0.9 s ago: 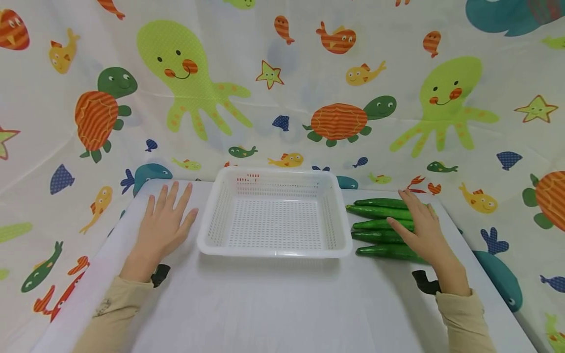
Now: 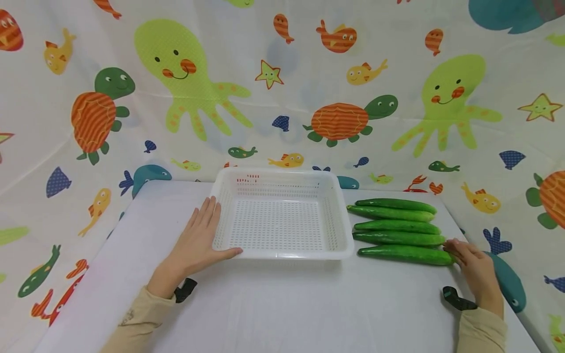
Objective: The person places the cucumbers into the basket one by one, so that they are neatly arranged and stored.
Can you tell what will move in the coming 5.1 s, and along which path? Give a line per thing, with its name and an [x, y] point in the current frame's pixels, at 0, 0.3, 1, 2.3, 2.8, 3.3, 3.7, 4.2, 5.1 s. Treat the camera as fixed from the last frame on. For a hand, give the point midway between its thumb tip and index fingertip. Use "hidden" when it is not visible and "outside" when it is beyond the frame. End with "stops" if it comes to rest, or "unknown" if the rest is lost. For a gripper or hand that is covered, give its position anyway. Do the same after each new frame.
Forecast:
green cucumber: [407, 254] [406, 253] [408, 254] [407, 240] [413, 218] [392, 186] [350, 166] [293, 162] [276, 192]
left hand: [222, 227] [222, 228] [209, 221] [213, 223] unknown
right hand: [448, 243] [433, 250] [431, 257] [436, 246] [443, 224] [423, 191] [379, 168] [319, 161] [291, 187]

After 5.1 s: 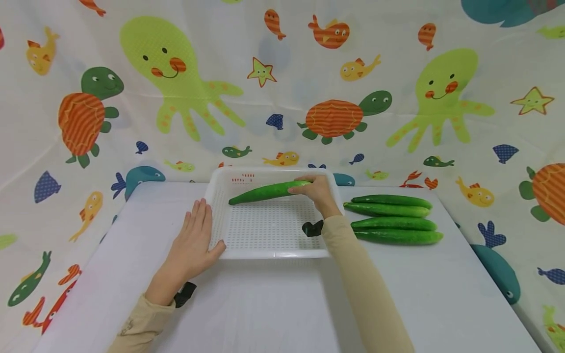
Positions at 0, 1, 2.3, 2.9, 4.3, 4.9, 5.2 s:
green cucumber: [397, 236] [397, 236] [397, 236] [397, 236] [400, 230] [410, 213] [403, 202]
right hand: [287, 186] [295, 183] [436, 200] [423, 222] [421, 238] [437, 223] [434, 212]

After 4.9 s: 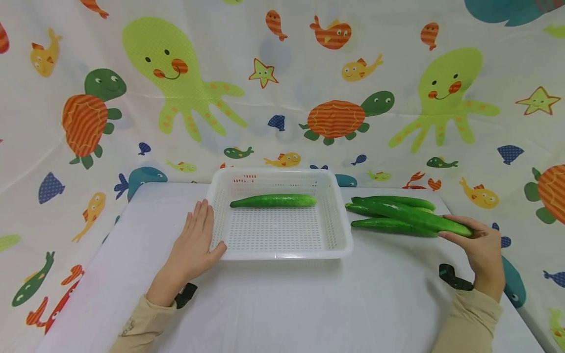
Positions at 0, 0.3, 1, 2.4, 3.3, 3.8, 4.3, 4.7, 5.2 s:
green cucumber: [412, 216] [406, 204] [349, 172] [271, 203] [274, 208] [271, 216] stops
right hand: [440, 225] [437, 214] [376, 181] [288, 195] [294, 204] [300, 195] [364, 177] [424, 192] [418, 225]

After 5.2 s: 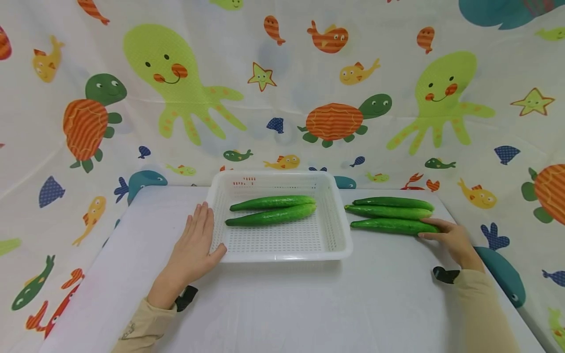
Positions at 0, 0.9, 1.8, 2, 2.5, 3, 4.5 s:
green cucumber: [395, 227] [401, 215] [353, 172] [326, 172] [285, 194] [275, 212] [275, 225]
right hand: [417, 226] [425, 217] [380, 169] [353, 169] [310, 185] [295, 200] [307, 197]

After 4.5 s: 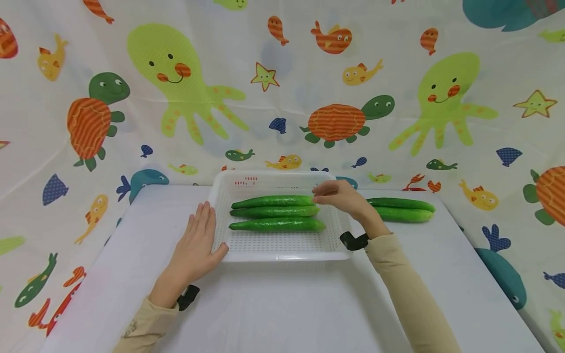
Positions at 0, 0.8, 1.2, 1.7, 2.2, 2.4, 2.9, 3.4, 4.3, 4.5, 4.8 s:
green cucumber: [392, 214] [392, 214] [392, 214] [387, 213] [388, 216] [385, 217] [383, 221] [384, 221] [391, 221] [393, 217] [398, 206]
right hand: [309, 197] [392, 171] [430, 177] [421, 206] [409, 221] [405, 223] [402, 230] [402, 232] [411, 225] [414, 222] [422, 215]

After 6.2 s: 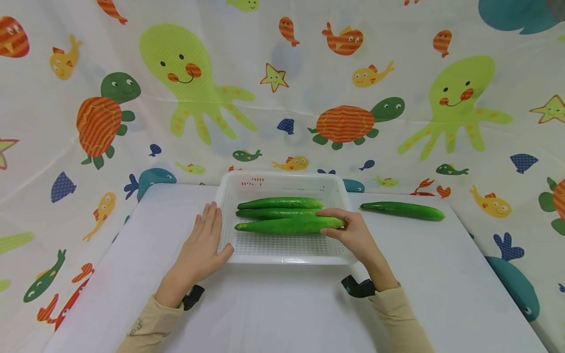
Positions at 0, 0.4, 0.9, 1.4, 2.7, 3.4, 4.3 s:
green cucumber: [290, 226] [287, 234] [283, 237] stops
green cucumber: [403, 209] [403, 209] [403, 209] [403, 209] [403, 209] [402, 212] [402, 193]
right hand: [315, 223] [308, 232] [311, 235] [310, 228] [427, 197] [419, 221] [426, 197]

